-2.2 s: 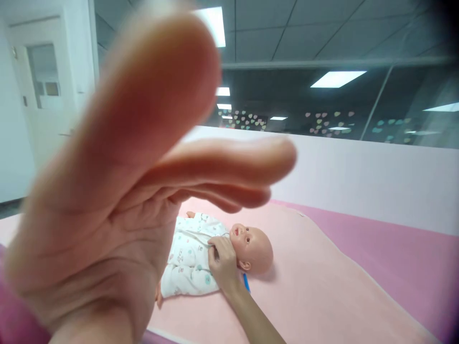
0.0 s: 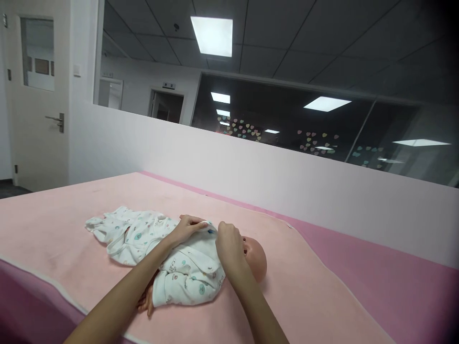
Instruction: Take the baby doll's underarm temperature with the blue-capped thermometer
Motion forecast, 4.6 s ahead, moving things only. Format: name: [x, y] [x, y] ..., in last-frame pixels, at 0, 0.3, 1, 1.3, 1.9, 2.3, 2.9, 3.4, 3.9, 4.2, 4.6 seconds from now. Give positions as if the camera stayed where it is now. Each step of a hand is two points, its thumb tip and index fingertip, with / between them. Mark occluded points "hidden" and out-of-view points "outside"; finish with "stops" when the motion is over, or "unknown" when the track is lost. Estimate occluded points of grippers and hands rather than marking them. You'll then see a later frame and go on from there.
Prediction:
left hand: [208, 223]/[207, 233] [210, 228]/[201, 239] [207, 220]/[202, 225] [205, 222]/[196, 230] stops
right hand: [229, 236]/[219, 239] [213, 226]/[212, 224] [220, 252]/[218, 256] [234, 235]/[226, 233] [260, 239]/[256, 237] [255, 242]/[251, 247] [259, 237]/[251, 238] [256, 240]/[251, 236] [255, 241]/[248, 241] [257, 242]/[249, 244] [256, 241]/[247, 245]

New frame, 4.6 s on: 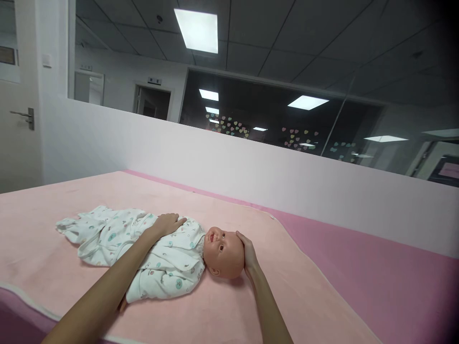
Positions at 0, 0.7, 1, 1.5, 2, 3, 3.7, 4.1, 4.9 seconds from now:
right hand: [236, 230]/[227, 235] [236, 231]/[227, 238] [236, 229]/[229, 229] [233, 235]/[225, 235] [227, 234]/[219, 230] [225, 232]/[219, 235] [227, 236]/[217, 236] [226, 230]/[216, 233] [226, 230]/[218, 227]

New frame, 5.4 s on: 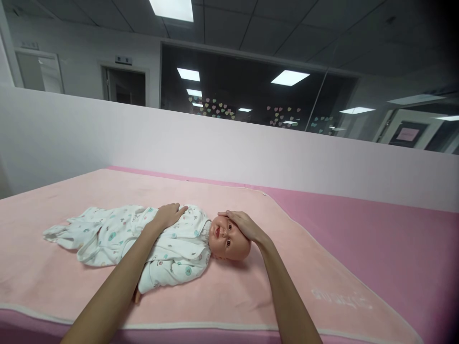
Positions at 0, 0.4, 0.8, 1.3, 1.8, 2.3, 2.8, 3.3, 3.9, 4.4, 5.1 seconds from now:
blue-capped thermometer: hidden hidden hidden hidden hidden hidden hidden [202, 218] [197, 210] stops
left hand: [187, 207]/[179, 215] [187, 207]/[179, 215] [187, 206]/[180, 215] [187, 207]/[179, 215] [190, 210]/[190, 198] [195, 211]/[195, 215] [197, 213]/[197, 215] [197, 213]/[197, 221] [181, 205]/[181, 199] [178, 200]/[175, 197] [176, 198]/[176, 197]
right hand: [227, 211]/[219, 214] [227, 213]/[218, 214] [227, 214]/[219, 213] [227, 214]/[221, 209] [237, 205]/[232, 201] [193, 240]/[187, 244] [194, 221]/[188, 222] [210, 219]/[202, 218] [218, 203]/[216, 200] [215, 212]/[214, 207] [219, 213]/[217, 206]

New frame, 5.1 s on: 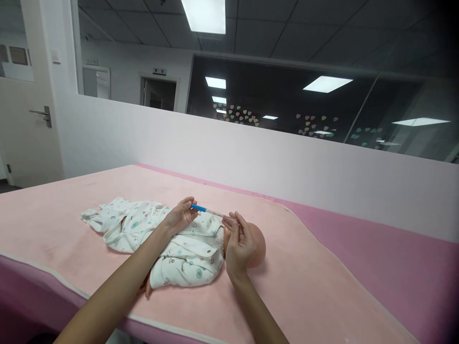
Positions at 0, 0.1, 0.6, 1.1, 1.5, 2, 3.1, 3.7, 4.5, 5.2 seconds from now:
blue-capped thermometer: [210, 212] [210, 212] [259, 280] [246, 282] stops
left hand: [194, 199]/[193, 199] [193, 200]/[192, 199] [216, 222]/[217, 224] [216, 235]/[217, 233] [215, 228]/[215, 229] [215, 225]/[214, 227] [214, 228]/[216, 229] [209, 230]/[213, 231] [207, 228]/[212, 221] [187, 242]/[200, 225]
right hand: [236, 222]/[234, 214] [235, 223]/[232, 215] [286, 277]/[286, 267] unknown

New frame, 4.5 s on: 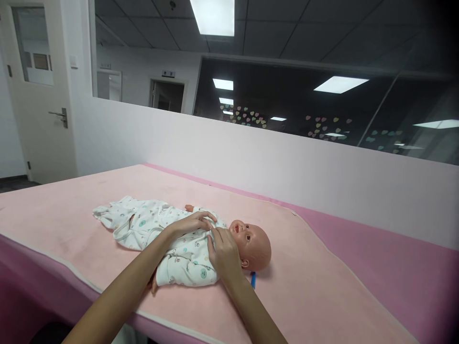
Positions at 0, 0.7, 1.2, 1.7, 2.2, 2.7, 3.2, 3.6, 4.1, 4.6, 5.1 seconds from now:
left hand: [212, 230]/[217, 223] [192, 243]/[205, 227] [198, 239]/[205, 227] [196, 238]/[205, 227] [195, 235]/[198, 227] [195, 237]/[198, 226] [195, 237]/[198, 226] [195, 237]/[198, 226] [194, 237]/[193, 224] [194, 235]/[193, 224] [194, 236]/[199, 220]
right hand: [212, 236]/[209, 234] [214, 238]/[210, 238] [220, 239]/[213, 226] [220, 239]/[211, 228] [199, 228]/[197, 223] [201, 232]/[198, 226] [201, 232]/[198, 230] stops

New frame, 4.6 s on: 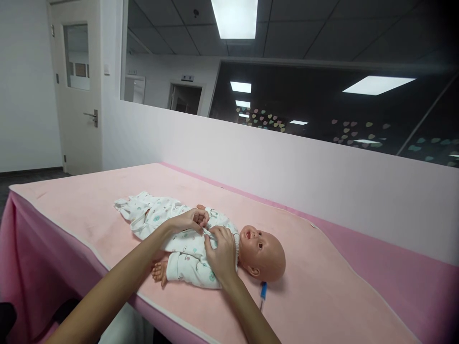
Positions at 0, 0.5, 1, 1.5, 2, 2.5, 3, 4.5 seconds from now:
left hand: [205, 236]/[204, 224] [205, 236]/[210, 221] [204, 236]/[211, 220] [204, 236]/[211, 220] [208, 229]/[211, 221] [204, 232]/[206, 229] [188, 232]/[191, 226] [189, 228]/[190, 230]
right hand: [210, 236]/[207, 234] [210, 235]/[208, 234] [213, 233]/[209, 233] [214, 235]/[212, 236] [210, 236]/[209, 233] [211, 234]/[210, 235] [196, 228]/[194, 226] [196, 225]/[193, 228]

